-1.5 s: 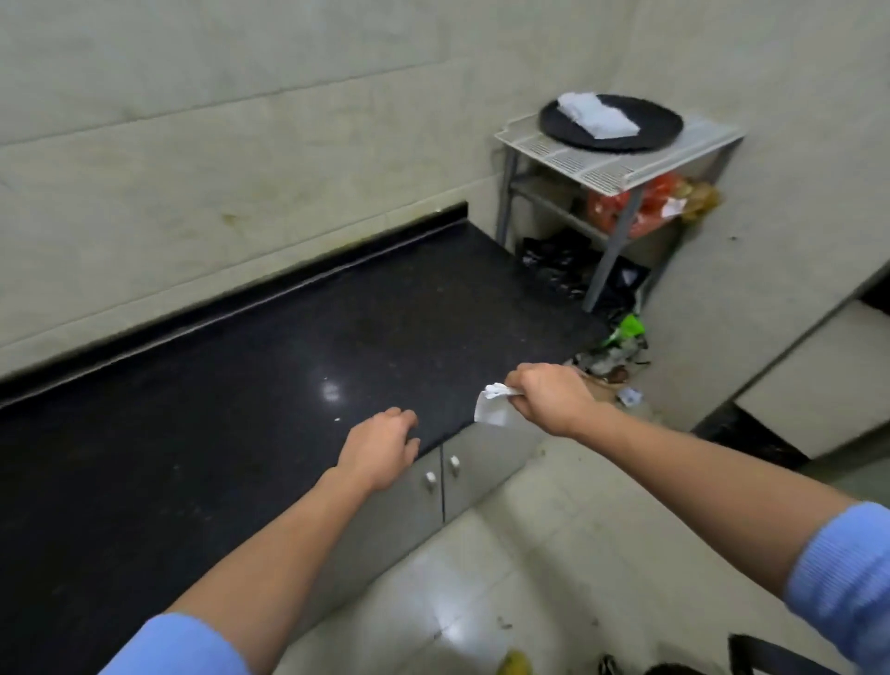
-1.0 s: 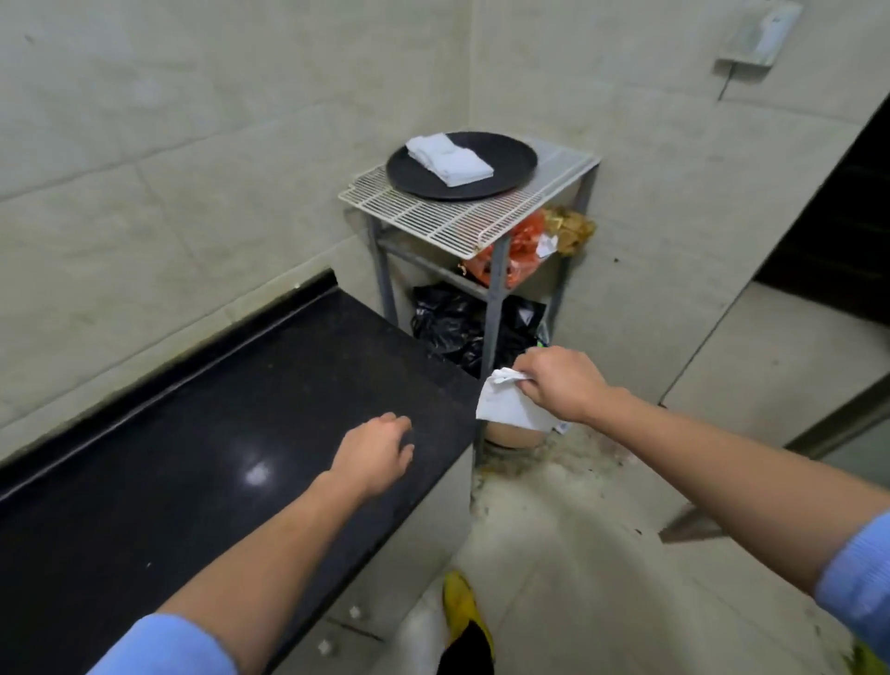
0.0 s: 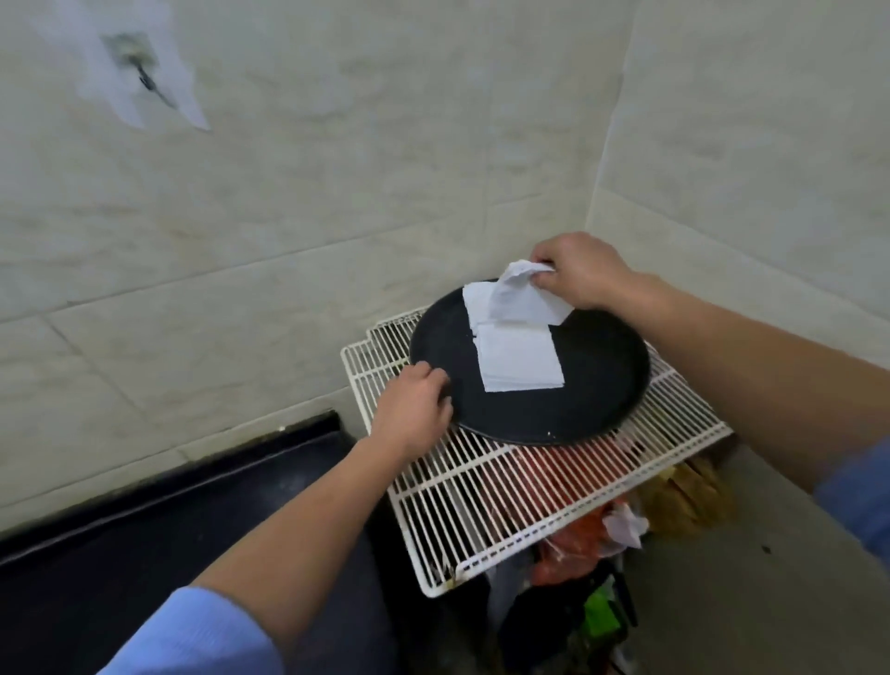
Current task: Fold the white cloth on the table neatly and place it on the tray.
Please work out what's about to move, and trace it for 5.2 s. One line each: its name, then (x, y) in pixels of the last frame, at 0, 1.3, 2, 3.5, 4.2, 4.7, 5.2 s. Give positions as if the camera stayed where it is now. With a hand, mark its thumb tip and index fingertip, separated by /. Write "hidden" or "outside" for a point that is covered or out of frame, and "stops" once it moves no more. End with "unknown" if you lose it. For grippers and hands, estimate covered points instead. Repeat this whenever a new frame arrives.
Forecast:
white cloth: (526, 295) (504, 297) hidden hidden hidden hidden hidden
left hand: (447, 397)/(445, 385) (372, 423)/(366, 412) unknown
right hand: (536, 272)/(537, 274) (421, 307)/(425, 294) outside unknown

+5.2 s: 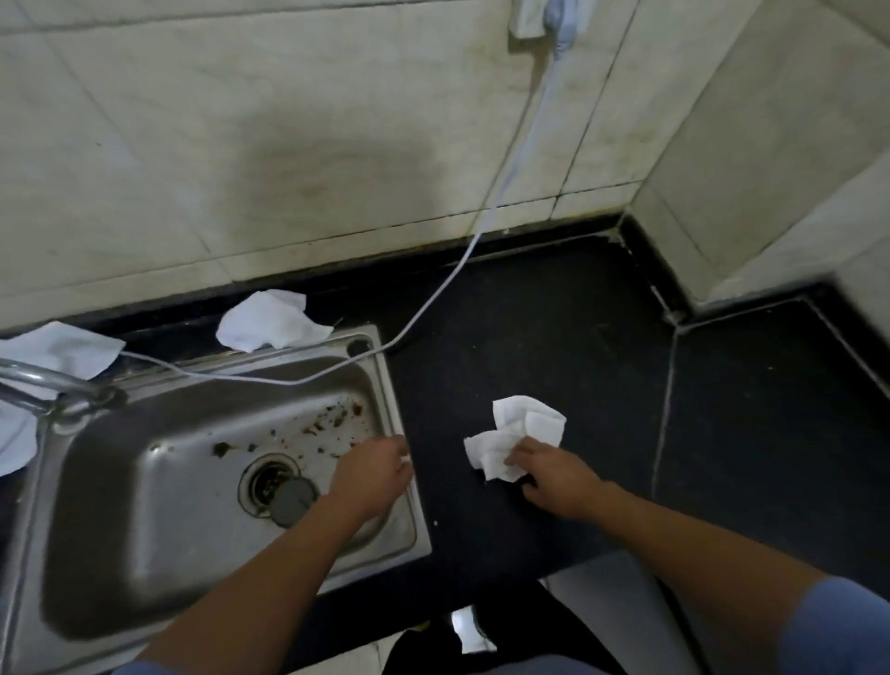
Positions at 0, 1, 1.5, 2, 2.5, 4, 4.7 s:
white cloth: (512, 436) (554, 460) (542, 462) (568, 453) (568, 465) (558, 424) (564, 453)
left hand: (410, 455)/(407, 450) (474, 451)/(481, 464) (479, 478)/(468, 449) (502, 456)/(506, 449) (524, 453)/(500, 448) (539, 461)/(534, 457) (518, 510)/(513, 512)
right hand: (523, 483)/(505, 464) (637, 467)/(616, 465) (550, 422)/(550, 396) (617, 406)/(621, 406) (588, 414)/(582, 398) (625, 517)/(617, 493) (632, 518)/(623, 501)

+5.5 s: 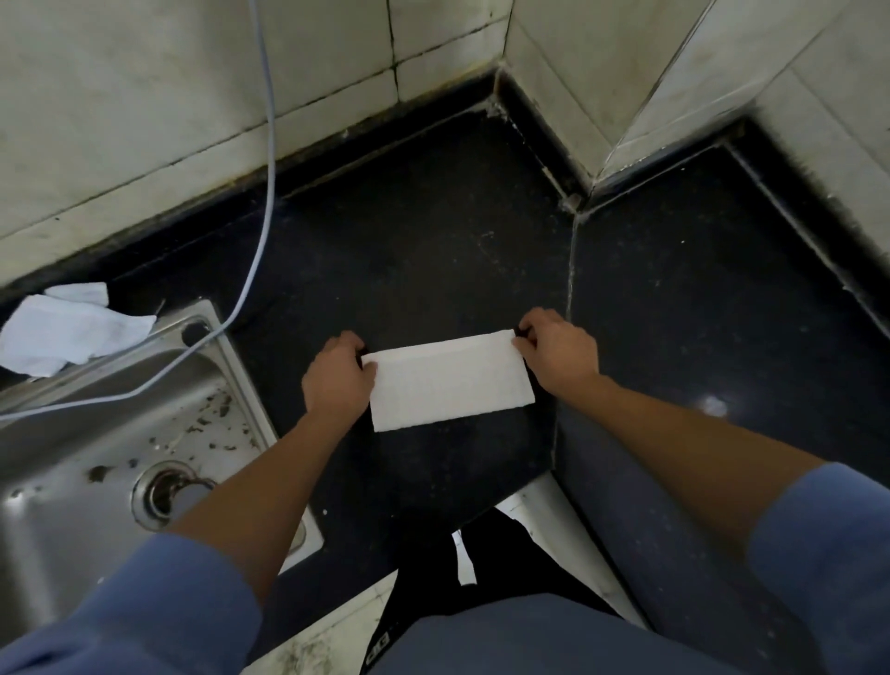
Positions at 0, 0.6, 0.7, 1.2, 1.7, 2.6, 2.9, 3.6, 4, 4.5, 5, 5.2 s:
white cloth: (449, 380) (447, 382) (447, 382) (433, 384) (404, 390) (404, 394) (409, 398) (505, 487) outside outside outside hidden
left hand: (370, 363)/(360, 351) (383, 440)/(377, 428) (385, 435)/(386, 401) (372, 420)/(366, 377) (313, 439)/(301, 407) (355, 437)/(344, 397) (309, 492)/(301, 468) (342, 452)/(352, 413) (635, 631)/(657, 598) outside outside outside
right hand: (519, 335)/(526, 329) (534, 394)/(539, 394) (519, 373)/(529, 368) (482, 360)/(488, 360) (370, 405)/(382, 392) (403, 381)/(398, 342) (405, 385)/(406, 366) (492, 467)/(528, 488) outside outside unknown

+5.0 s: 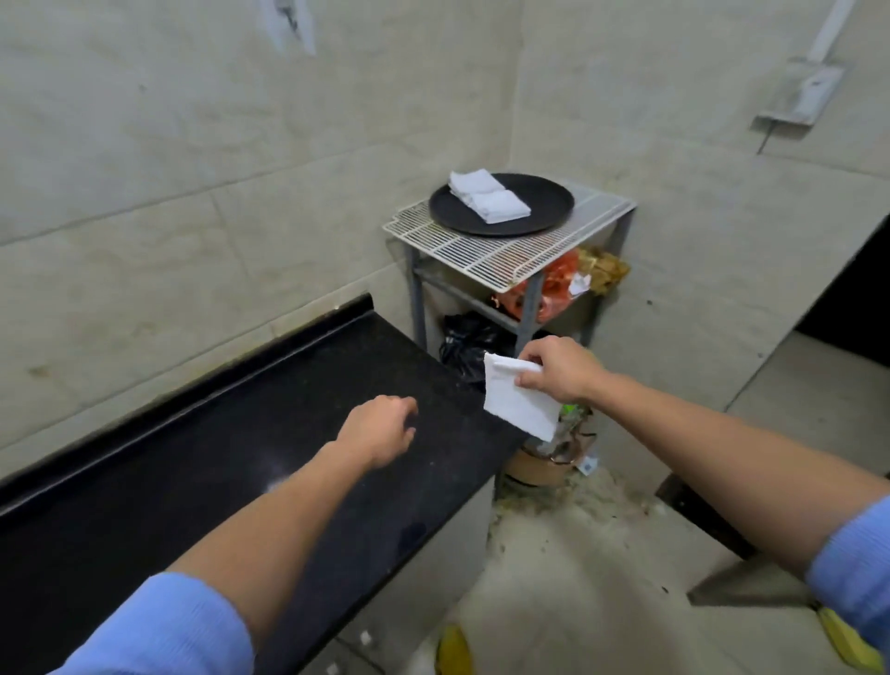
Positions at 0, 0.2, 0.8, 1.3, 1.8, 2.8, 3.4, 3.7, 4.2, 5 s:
white cloth: (520, 397) (533, 307) (517, 185) (497, 208) (496, 206) hidden hidden hidden hidden hidden
left hand: (415, 424)/(413, 412) (440, 344)/(440, 338) (471, 225)/(470, 222) (471, 224)/(466, 222) (470, 228)/(465, 231) outside unknown
right hand: (513, 379)/(520, 372) (527, 291)/(536, 286) (514, 171)/(514, 167) (493, 195)/(490, 191) (488, 211)/(478, 196) (239, 513)/(221, 513) outside unknown

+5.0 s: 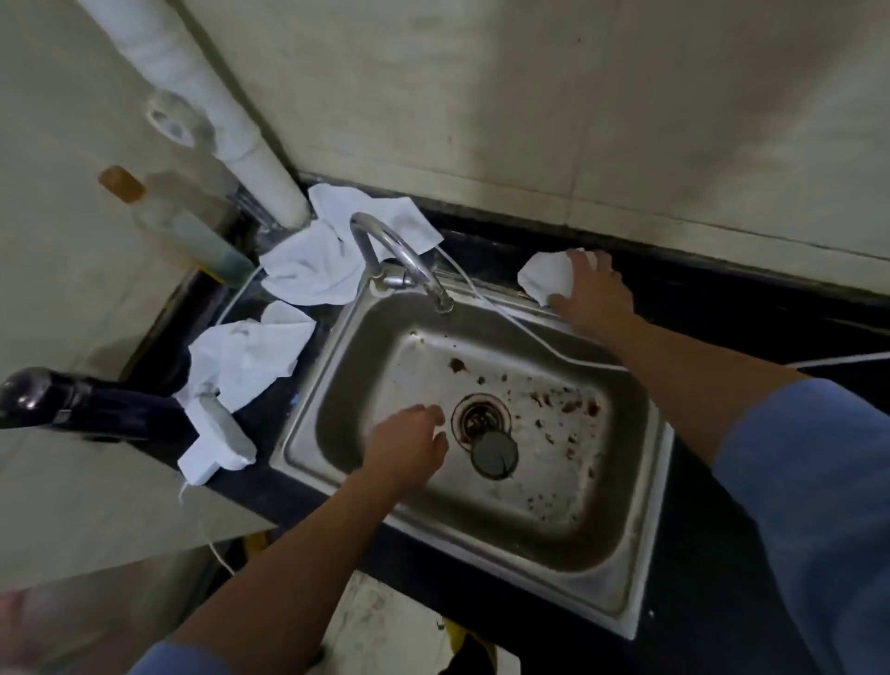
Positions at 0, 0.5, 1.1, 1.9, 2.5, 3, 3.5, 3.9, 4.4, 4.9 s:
white cloth: (551, 276) (600, 299) (822, 599) (866, 658) (797, 651) (824, 619) (844, 627) (845, 629) (848, 642) (853, 645)
left hand: (449, 426)/(447, 410) (476, 416)/(474, 404) (655, 540)/(648, 533) (792, 627)/(797, 630) (779, 583)/(800, 572) (799, 586)/(798, 516) (791, 661)/(815, 616) outside outside (782, 562)/(768, 560)
right hand: (553, 297)/(572, 255) (628, 288)/(626, 290) (870, 642)/(861, 620) outside outside outside outside outside outside outside

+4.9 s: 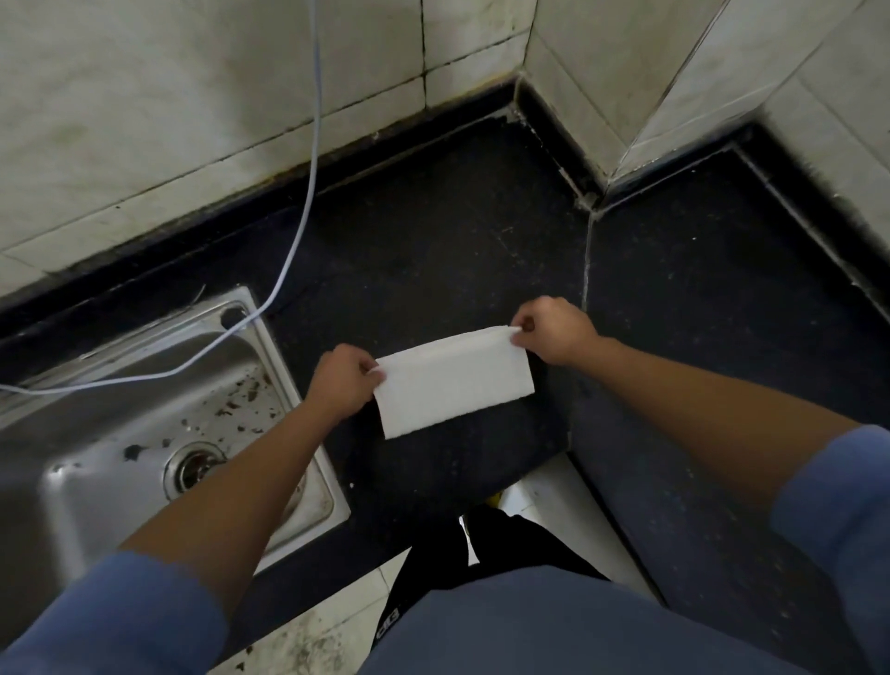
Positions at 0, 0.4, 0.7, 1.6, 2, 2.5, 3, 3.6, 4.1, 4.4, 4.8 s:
white cloth: (453, 380) (451, 375) (444, 370) (448, 372) (403, 387) (412, 385) (410, 389) (419, 372) (594, 515) outside outside
left hand: (378, 375)/(374, 381) (378, 363)/(362, 362) (415, 407)/(408, 406) (382, 414)/(376, 381) (327, 438)/(319, 413) (397, 414)/(393, 370) (376, 433)/(364, 397) (325, 442)/(312, 410) (461, 460)/(468, 424) (713, 662)/(729, 619) outside
right hand: (514, 336)/(512, 332) (510, 326)/(514, 317) (472, 393)/(474, 391) (491, 348)/(496, 347) (389, 393)/(395, 388) (435, 404)/(424, 359) (403, 372)/(395, 338) (424, 376)/(411, 347) (610, 511)/(613, 494) outside outside

